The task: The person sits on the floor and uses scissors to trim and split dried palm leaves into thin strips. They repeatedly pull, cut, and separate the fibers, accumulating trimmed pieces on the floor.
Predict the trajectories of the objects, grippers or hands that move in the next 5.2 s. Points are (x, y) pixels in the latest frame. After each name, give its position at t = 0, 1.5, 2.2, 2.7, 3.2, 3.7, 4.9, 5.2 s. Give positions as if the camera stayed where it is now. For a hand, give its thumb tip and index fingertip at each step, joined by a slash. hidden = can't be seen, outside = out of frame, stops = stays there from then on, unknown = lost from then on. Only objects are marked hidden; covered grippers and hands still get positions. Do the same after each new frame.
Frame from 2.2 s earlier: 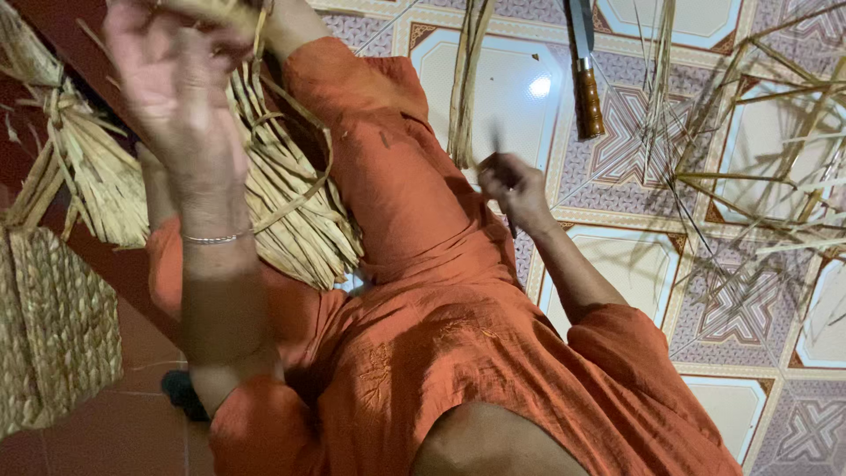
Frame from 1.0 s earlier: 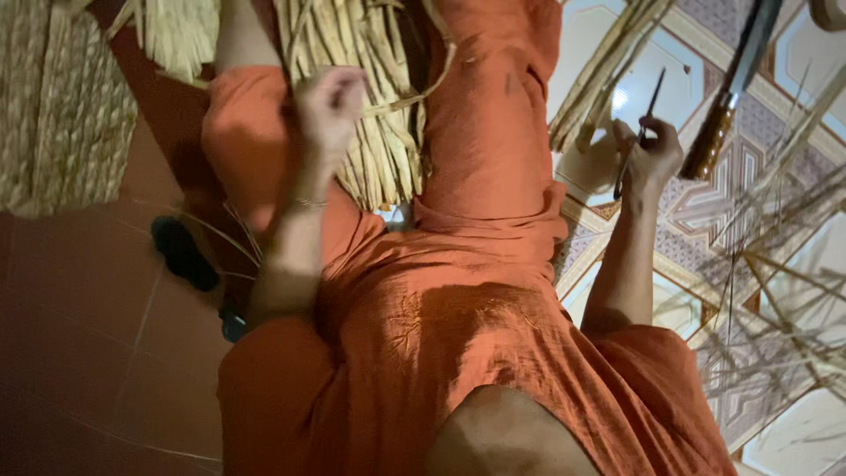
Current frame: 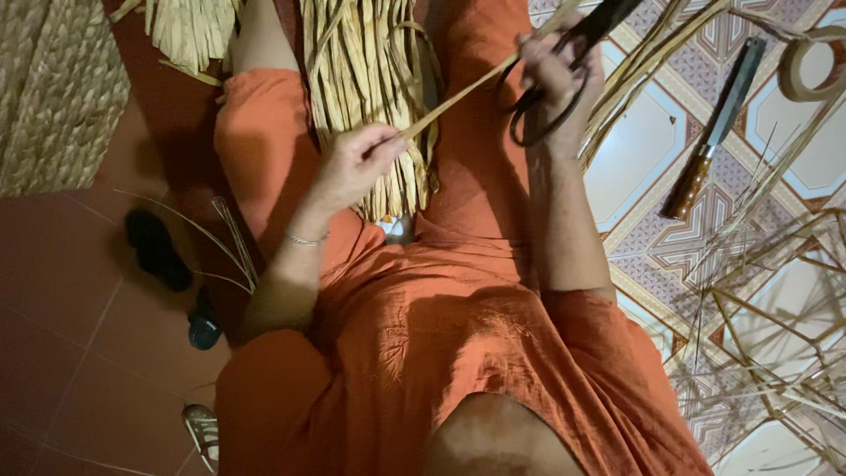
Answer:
black metal scissors: (571, 56) (478, 73) (472, 94) (454, 138) (447, 146) (443, 145) (544, 106) (780, 144)
dried leaf strip: (469, 87) (427, 99) (420, 66) (435, 51) (440, 54) (437, 49) (498, 107) (762, 100)
left hand: (403, 147)/(406, 153) (417, 150)/(427, 136) (411, 112)/(397, 110) (414, 109)/(411, 104) (413, 109)/(412, 105) (413, 110)/(409, 112) (472, 188)/(478, 179) (436, 162)/(443, 150)
right hand: (537, 49)/(560, 24) (443, 91)/(457, 98) (443, 93)/(449, 98) (438, 148)/(436, 113) (427, 156)/(438, 112) (432, 156)/(436, 131) (504, 127)/(510, 105) (730, 95)/(834, 79)

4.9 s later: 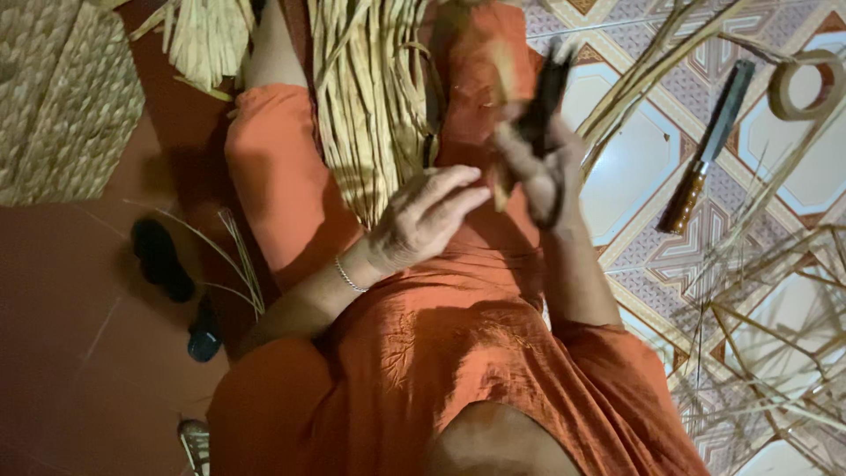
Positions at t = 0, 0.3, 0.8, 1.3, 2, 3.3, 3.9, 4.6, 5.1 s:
black metal scissors: (542, 122) (760, 164) (622, 161) (616, 165) (488, 98) (466, 98) (481, 85) (451, 131) (448, 139)
large bundle of dried leaves: (370, 93) (370, 93) (370, 93) (370, 93) (391, 96) (377, 66) (376, 54) stops
dried leaf strip: (502, 119) (740, 123) (616, 127) hidden hidden hidden hidden hidden hidden
dried leaf strip: hidden hidden hidden hidden hidden (342, 86) (387, 92) (417, 94) (424, 94)
left hand: (473, 197)/(479, 188) (438, 171)/(446, 160) (443, 159)/(453, 152) (317, 97)/(315, 87) (416, 147)/(369, 75) (344, 58)/(339, 62) (389, 97)/(380, 98) (416, 95)/(416, 89) (423, 101)/(421, 97)
right hand: (504, 140)/(510, 120) (715, 117)/(808, 105) (599, 156)/(615, 152) (610, 137)/(616, 142) (466, 90)/(462, 86) (441, 112)/(443, 89) (447, 108)/(458, 65) (448, 143)/(426, 115) (435, 153)/(437, 110)

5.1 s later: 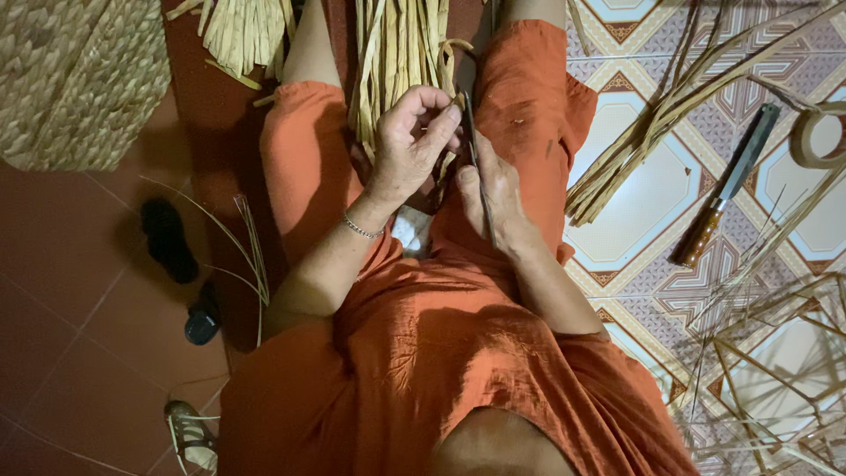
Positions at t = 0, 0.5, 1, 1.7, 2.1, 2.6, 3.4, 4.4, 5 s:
black metal scissors: (475, 152) (488, 146) (541, 137) (620, 181) (629, 239) (596, 249) (622, 243) (512, 132) (517, 137)
dried leaf strip: (456, 106) (461, 112) (493, 135) (452, 126) (540, 116) (641, 185) hidden hidden hidden
dried leaf strip: hidden hidden hidden hidden hidden hidden hidden (442, 99) (446, 126)
left hand: (454, 113)/(452, 109) (462, 116)/(463, 117) (480, 156)/(479, 140) (332, 66)/(347, 69) outside (744, 168)/(734, 156) (379, 53)/(379, 52) (443, 105)/(426, 98) (453, 108)/(455, 93)
right hand: (460, 164)/(466, 123) (477, 148)/(474, 140) (506, 140)/(519, 114) (595, 181)/(598, 174) (612, 226)/(616, 225) (605, 232)/(602, 231) (626, 228)/(626, 220) (472, 144)/(492, 119) (511, 136)/(497, 120)

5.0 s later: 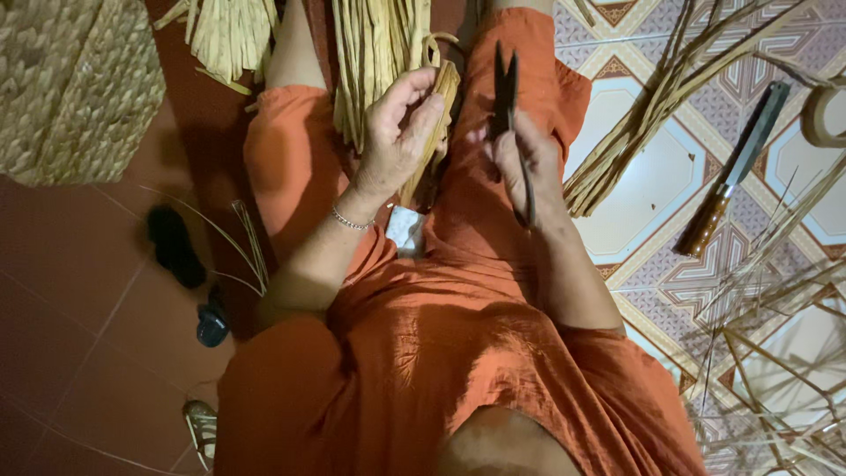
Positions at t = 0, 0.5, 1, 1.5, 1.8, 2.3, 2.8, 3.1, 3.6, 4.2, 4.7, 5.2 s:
black metal scissors: (508, 126) (471, 150) (466, 151) (467, 151) (469, 149) (479, 140) (511, 135) (559, 165) (466, 179) (527, 60) (539, 62) (567, 57)
dried leaf strip: (434, 119) (438, 106) (436, 127) (435, 140) (436, 139) (438, 134) (449, 167) (444, 223) (335, 213) (365, 146) (367, 142) (309, 145)
left hand: (440, 100)/(441, 86) (439, 109)/(436, 105) (441, 117)/(442, 115) (445, 124)/(440, 127) (445, 123)/(441, 131) (446, 122)/(444, 127) (442, 134)/(440, 106) (419, 119)/(391, 90) (368, 76)/(383, 76) (347, 182)/(355, 165) (338, 181)/(335, 162) (307, 166)/(320, 153)
right hand: (500, 126)/(487, 110) (449, 165)/(468, 114) (438, 169)/(467, 110) (442, 161)/(466, 109) (451, 150)/(460, 116) (465, 135)/(467, 134) (484, 142)/(485, 133) (545, 188)/(535, 183) (445, 182)/(433, 167) (530, 61)/(511, 19) (535, 63)/(520, 22) (571, 46)/(531, 44)

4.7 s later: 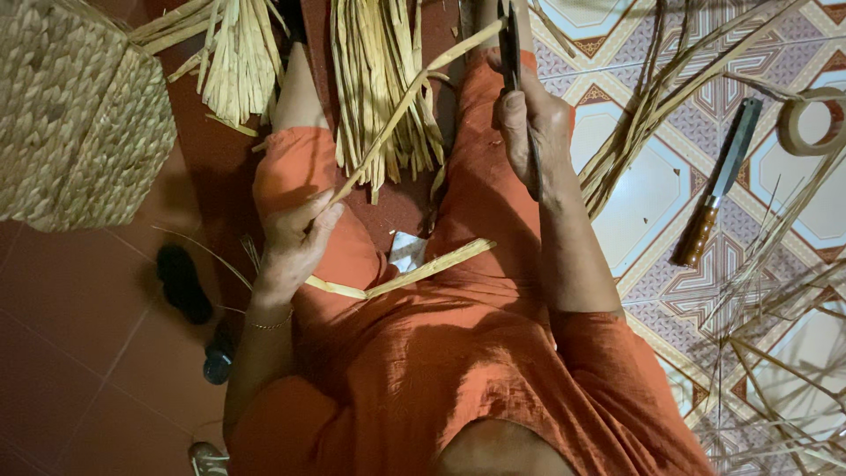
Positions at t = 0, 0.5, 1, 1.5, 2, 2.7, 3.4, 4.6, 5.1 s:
black metal scissors: (516, 90) (542, 84) (418, 216) (624, 185) (648, 176) (608, 158) (594, 159) (746, 174) (651, 241)
small bunch of trimmed leaf strips: (641, 122) (641, 122) (641, 122) (641, 122) (641, 122) (623, 172) (615, 135) (650, 134) (608, 92)
dried leaf strip: (364, 169) (309, 174) (253, 118) (646, 107) (623, 160) hidden hidden hidden hidden
left hand: (337, 206)/(334, 189) (308, 193)/(320, 181) (117, 38)/(152, 19) (368, 33)/outside (444, 88)/(434, 46) (493, 134)/(496, 106) (552, 190)/(558, 148) (492, 177)/(520, 150) (494, 112)/(514, 71)
right hand: (510, 91)/(497, 55) (544, 75)/(509, 73) (413, 225)/(410, 191) (591, 186)/(606, 183) (636, 161)/(649, 162) (595, 163)/(617, 164) (561, 151)/(571, 147) (754, 149)/(754, 146) (629, 244)/(638, 225)

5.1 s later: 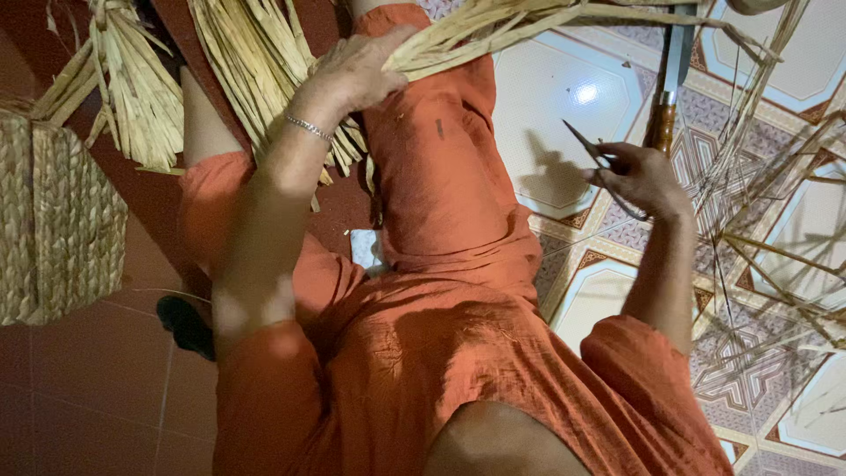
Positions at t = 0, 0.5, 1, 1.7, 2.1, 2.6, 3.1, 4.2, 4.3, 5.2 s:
black metal scissors: (605, 165) (449, 117) (363, 128) (369, 128) (334, 128) (288, 176) (286, 192) (316, 126) (313, 137) (364, 182)
small bunch of trimmed leaf strips: (509, 24) (464, 22) stops
dried leaf strip: hidden hidden (316, 175) (284, 130) (294, 164) (237, 146) (243, 166) (257, 163) (274, 171) (201, 152)
left hand: (400, 87)/(406, 36) (251, 76)/(248, 59) (314, 154)/(298, 167) (300, 143)/(297, 139) (301, 164)/(294, 147) (239, 164)/(247, 145) (247, 171)/(253, 175) (261, 173)/(240, 146) (278, 174)/(233, 133) (171, 191)/(163, 193)
right hand: (582, 176)/(590, 151) (454, 120)/(423, 113) (354, 136)/(346, 133) (344, 158)/(344, 123) (318, 159)/(318, 135) (281, 219)/(276, 146) (273, 229)/(264, 146) (299, 164)/(288, 130) (289, 170)/(280, 127) (342, 180)/(345, 149)

